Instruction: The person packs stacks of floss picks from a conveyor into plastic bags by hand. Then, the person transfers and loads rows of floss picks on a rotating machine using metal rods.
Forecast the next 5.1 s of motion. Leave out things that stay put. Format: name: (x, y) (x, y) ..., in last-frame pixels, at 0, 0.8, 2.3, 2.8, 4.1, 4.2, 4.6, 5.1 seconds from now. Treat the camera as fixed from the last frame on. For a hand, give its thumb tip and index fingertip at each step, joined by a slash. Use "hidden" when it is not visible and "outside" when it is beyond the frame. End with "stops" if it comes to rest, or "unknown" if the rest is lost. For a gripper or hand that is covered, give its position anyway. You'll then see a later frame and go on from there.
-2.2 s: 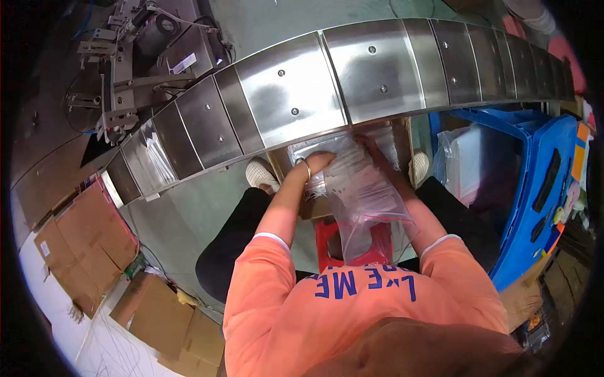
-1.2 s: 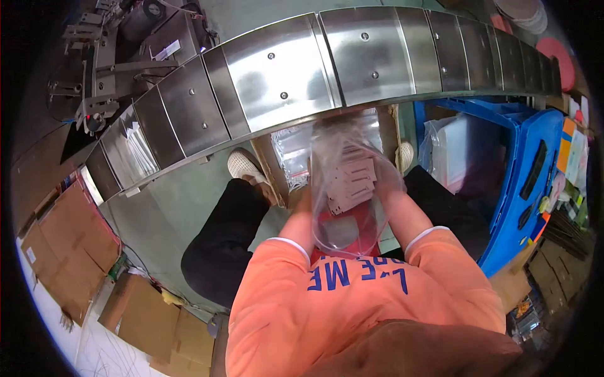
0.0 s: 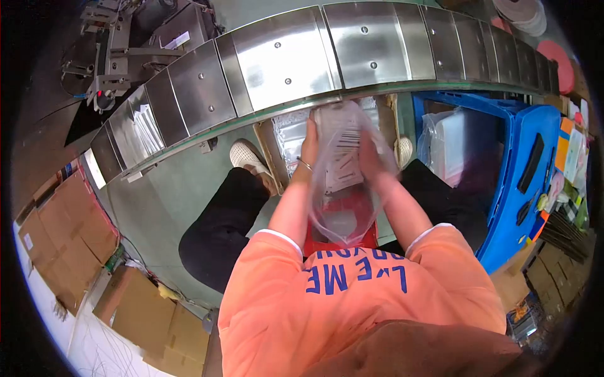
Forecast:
clear plastic bag of floss picks: (345, 170) (361, 168) (348, 157) (342, 159) (337, 163) stops
left hand: (306, 120)/(320, 115) (318, 134)/(314, 136) (344, 167)/(352, 140) (352, 183)/(364, 147) (308, 257)/(304, 252) (323, 222)/(321, 215) (406, 292)/(425, 279) outside
right hand: (352, 132)/(347, 125) (356, 146)/(357, 138) (399, 200)/(409, 167) (402, 199)/(411, 168) (458, 238)/(459, 228) (464, 228)/(461, 221) (441, 330)/(451, 318) outside

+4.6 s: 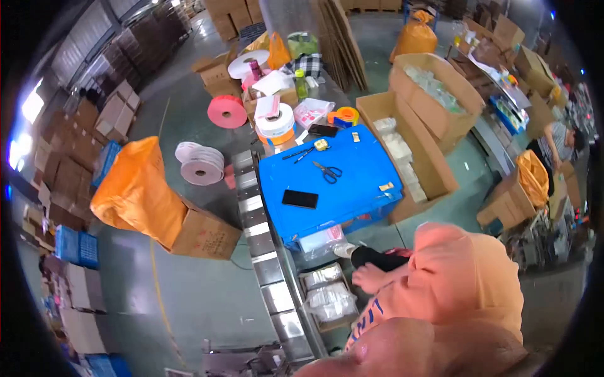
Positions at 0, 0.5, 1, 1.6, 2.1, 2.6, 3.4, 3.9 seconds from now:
left hand: (314, 320)/(310, 318) (346, 356)/(345, 350) (409, 353)/(408, 345) unknown
right hand: (359, 280)/(354, 275) (448, 316)/(441, 308) (465, 373)/(458, 368) unknown

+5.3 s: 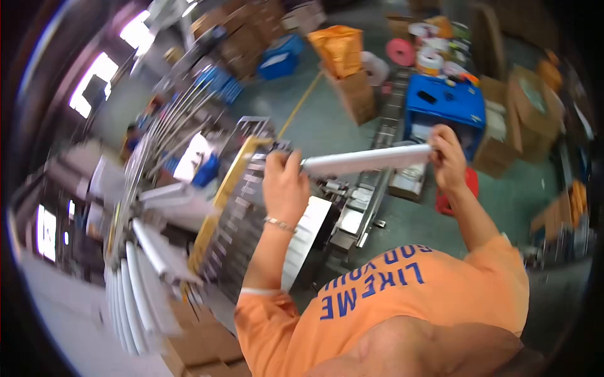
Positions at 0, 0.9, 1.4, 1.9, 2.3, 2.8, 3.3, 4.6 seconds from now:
thin metal transfer rod: (366, 157) (372, 128) (387, 156) (308, 105) (237, 109) (191, 140) (194, 138) (300, 164)
row of white floss picks: (366, 162) (368, 132) (389, 167) (309, 117) (233, 129) (191, 156) stops
left hand: (299, 175)/(298, 154) (402, 191)/(404, 189) (310, 153)/(317, 149) (224, 139)/(221, 129) (230, 169)/(209, 156) (258, 270)/(258, 264) (250, 287)/(250, 285) (297, 168)/(284, 157)
right hand: (437, 138)/(433, 134) (424, 180)/(423, 175) (458, 147)/(453, 145) (402, 73)/(385, 78) (282, 74)/(273, 75) (219, 96)/(217, 118) (217, 97)/(222, 120) (328, 208)/(316, 198)

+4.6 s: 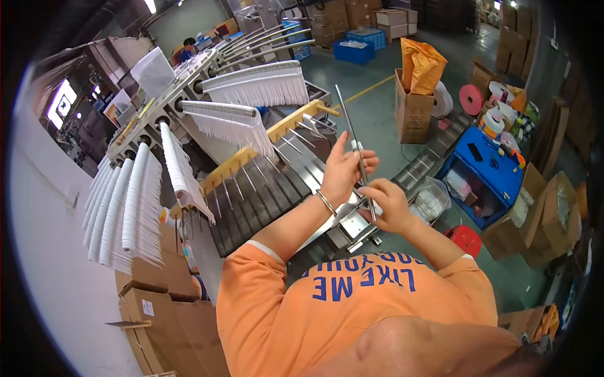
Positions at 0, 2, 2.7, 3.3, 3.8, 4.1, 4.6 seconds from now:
thin metal transfer rod: (356, 151) (264, 213) stops
wooden rack with metal pegs: (250, 153) (214, 167) (142, 340) (133, 327) stops
wooden peg rack full of floss picks: hidden outside outside outside (143, 367) (136, 364) (172, 369)
row of white floss picks: (357, 147) (259, 219) stops
left hand: (359, 153)/(348, 136) (164, 225)/(166, 215) outside outside outside (141, 376)/outside outside
right hand: (369, 205)/(366, 191) (318, 104)/(315, 96) (171, 343)/(172, 341) (166, 369)/(171, 372) (157, 354)/(163, 357) (155, 352)/(159, 352) (197, 359)/(203, 358)

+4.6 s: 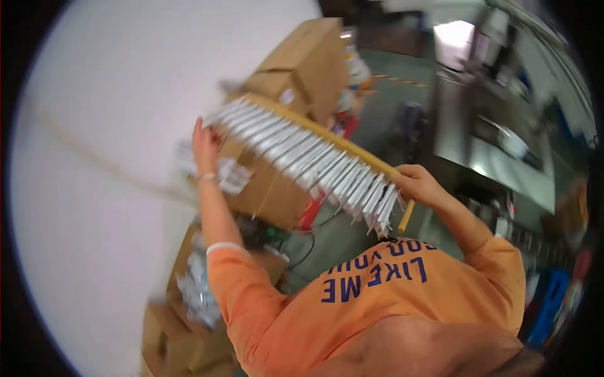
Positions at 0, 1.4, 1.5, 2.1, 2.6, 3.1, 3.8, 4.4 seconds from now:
thin metal transfer rod: (525, 147) (525, 147) (525, 147) (525, 147) (525, 147) (524, 156) (464, 130) (469, 130)
wooden peg rack full of floss picks: (311, 160) (510, 102) stops
row of white floss picks: (513, 145) (513, 145) (513, 145) (513, 145) (513, 145) (511, 163) (476, 158) (478, 165)
left hand: (209, 133)/(205, 122) (467, 84)/(462, 82) (470, 81)/(464, 77) (481, 68)/(479, 65) (469, 111)/(466, 103) (497, 143)/(498, 139) (472, 135)/(479, 135) (470, 138)/(478, 141)
right hand: (391, 177)/(386, 181) (571, 139)/(569, 132) (571, 136)/(570, 129) (570, 128)/(567, 122) (563, 157)/(561, 151) (546, 177)/(547, 171) (498, 180)/(495, 172) (492, 193)/(489, 181)

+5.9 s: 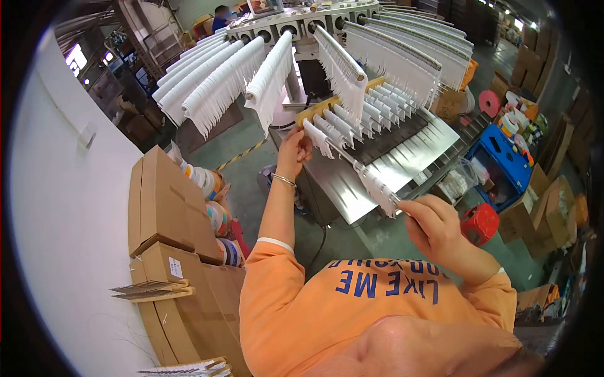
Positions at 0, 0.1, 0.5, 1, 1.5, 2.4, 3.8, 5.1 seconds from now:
thin metal transfer rod: (363, 172) (361, 172) (377, 186) (365, 165) (390, 174) (500, 192) (549, 152) (535, 138)
row of white floss picks: (379, 190) (366, 183) (382, 193) (360, 157) (387, 177) (496, 194) (546, 150) (533, 138)
left hand: (301, 133)/(307, 129) (301, 134)/(308, 130) (325, 169)/(327, 155) (324, 144)/(314, 118) (347, 168)/(337, 137) (445, 206)/(442, 216) (543, 175)/(545, 173) (522, 155)/(518, 154)
right hand: (412, 214)/(405, 204) (397, 209)/(393, 196) (424, 233)/(422, 226) (402, 201)/(400, 188) (444, 231)/(440, 224) (526, 173)/(524, 169) (542, 184)/(543, 181) (540, 171)/(541, 168)

